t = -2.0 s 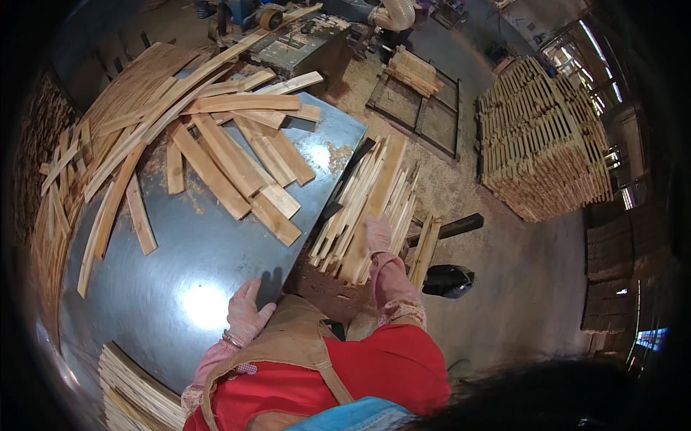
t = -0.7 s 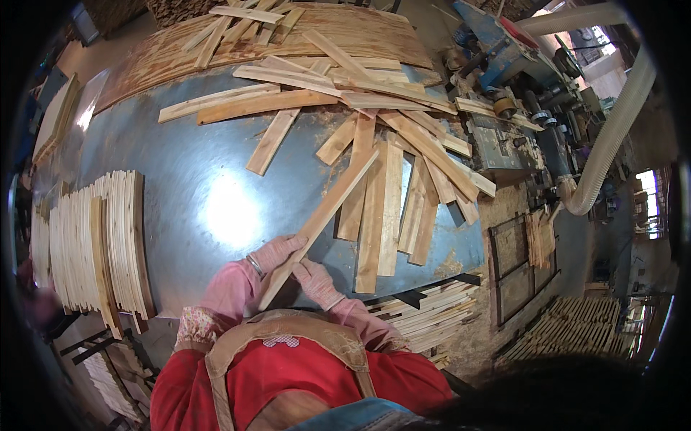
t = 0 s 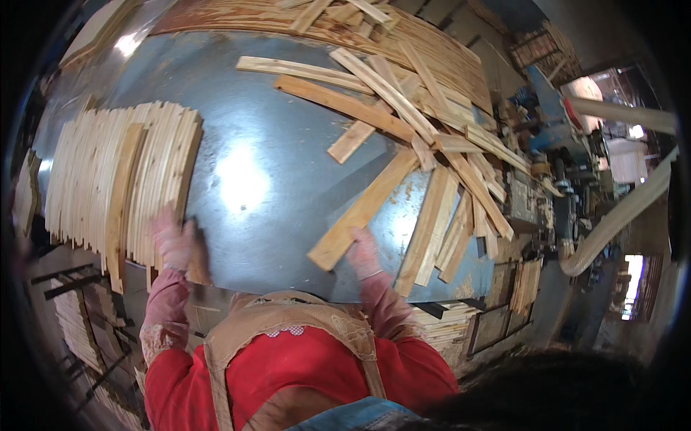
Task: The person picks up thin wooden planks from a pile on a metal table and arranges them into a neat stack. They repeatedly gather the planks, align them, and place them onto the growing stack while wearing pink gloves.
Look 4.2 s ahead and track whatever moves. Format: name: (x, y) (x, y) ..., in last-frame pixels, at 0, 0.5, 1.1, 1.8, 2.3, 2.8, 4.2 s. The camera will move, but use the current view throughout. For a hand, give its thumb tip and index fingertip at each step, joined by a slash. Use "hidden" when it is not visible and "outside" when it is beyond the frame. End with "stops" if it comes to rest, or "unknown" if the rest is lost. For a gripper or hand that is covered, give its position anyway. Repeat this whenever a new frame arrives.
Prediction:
light brown wooden plank: (187, 194) (175, 185) (175, 185) (175, 185) hidden hidden hidden
brown wooden plank: (364, 208) (189, 194) (182, 198) (182, 198) hidden hidden hidden
orange-brown wooden plank: (345, 106) (345, 106) (261, 159) (247, 162) (192, 186) (185, 213) hidden
pale wooden plank: (302, 71) (302, 71) (293, 72) (255, 172) (200, 190) (194, 212) hidden
pale grained wooden plank: (385, 94) (385, 94) (385, 94) (378, 91) (357, 130) (243, 172) (202, 185)
knotted wooden plank: (391, 92) (391, 92) (391, 92) (391, 92) (375, 92) (270, 165) (210, 186)
left hand: (187, 222)/(171, 202) (187, 238)/(177, 221) (265, 179)/(265, 177) (263, 192)/(241, 174) (189, 232)/(174, 216) (239, 235)/(236, 235) (256, 214)/(244, 196)
right hand: (353, 228)/(352, 215) (318, 144)/(326, 126) (321, 90)/(328, 67) (402, 121)/(407, 102) (359, 143)/(353, 142) (265, 205)/(280, 203) (315, 252)/(317, 239)

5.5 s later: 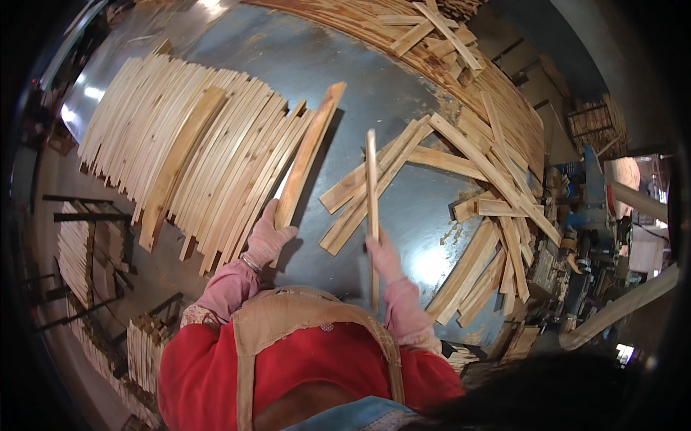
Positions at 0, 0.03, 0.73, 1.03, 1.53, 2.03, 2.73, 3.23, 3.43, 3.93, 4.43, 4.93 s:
short pinkish wooden plank: (358, 180) (358, 180) (358, 180) (358, 180) (358, 180) (358, 180) (380, 168) (349, 216) (358, 200) (412, 28) stops
streaked wooden plank: (380, 183) (380, 183) (380, 183) (383, 185) (368, 192) (300, 167) (306, 164) (306, 164) (306, 164) (306, 164) (306, 164) hidden
golden rough-edged wooden plank: (306, 164) (301, 164) (283, 172) (219, 184) (181, 160) stops
long pinkish wooden plank: (497, 176) (497, 176) (497, 176) (497, 176) (497, 176) (396, 99) (355, 110) (355, 110) (355, 110) (355, 110) (375, 173) (297, 186)
left hand: (295, 230)/(276, 201) (292, 229)/(272, 201) (265, 229)/(263, 195) (205, 192)/(202, 168) (208, 187)/(191, 162) (281, 215)/(275, 184) (289, 211)/(275, 182) (288, 212)/(276, 184) (289, 212)/(277, 184) (285, 214)/(276, 185) (292, 206)/(280, 180) (283, 198)/(271, 175)
right hand: (366, 243)/(380, 234) (364, 232)/(374, 225) (277, 200)/(277, 192) (334, 187)/(351, 175) (343, 227)/(352, 225) (389, 146)/(402, 131) (332, 181)/(356, 164) (362, 282)/(369, 262) (385, 270)/(389, 247) (383, 119)/(400, 99) (373, 203)/(366, 200) (367, 202)/(373, 183)

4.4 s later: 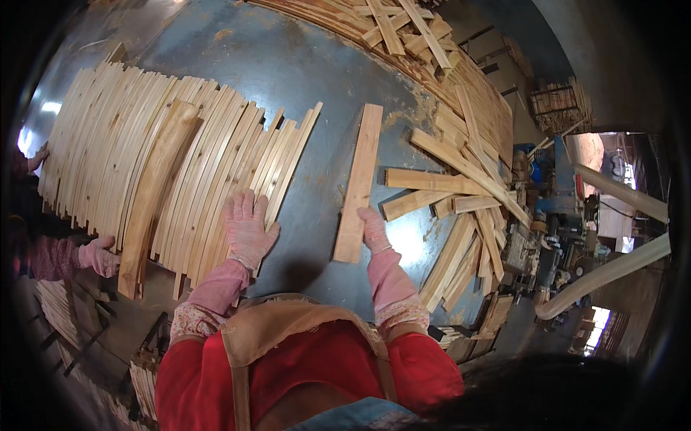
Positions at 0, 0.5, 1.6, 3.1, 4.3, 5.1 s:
long pinkish wooden plank: (358, 181) (280, 202) hidden hidden hidden hidden
honey-colored wooden plank: (434, 181) (434, 181) (420, 226) hidden hidden hidden
long yellowish wooden plank: (471, 172) (471, 172) (437, 145) (277, 168) (272, 12) (272, 12)
beige wooden plank: hidden hidden hidden (427, 204) (391, 166) (295, 188)
left hand: (278, 225)/(262, 198) (268, 218)/(252, 194) (326, 282)/(332, 281) (255, 256)/(255, 224) (300, 241)/(289, 213) (293, 240)/(286, 217)
right hand: (357, 210)/(349, 206) (352, 210)/(356, 189) (451, 181)/(458, 159) (277, 230)/(279, 229) (358, 187)/(382, 172) (439, 168)/(431, 167)

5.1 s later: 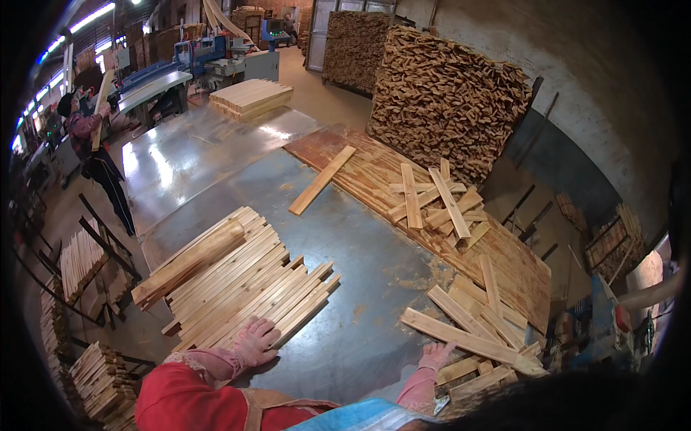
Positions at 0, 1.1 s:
right hand: (452, 340)/(446, 339) (439, 347)/(449, 331)

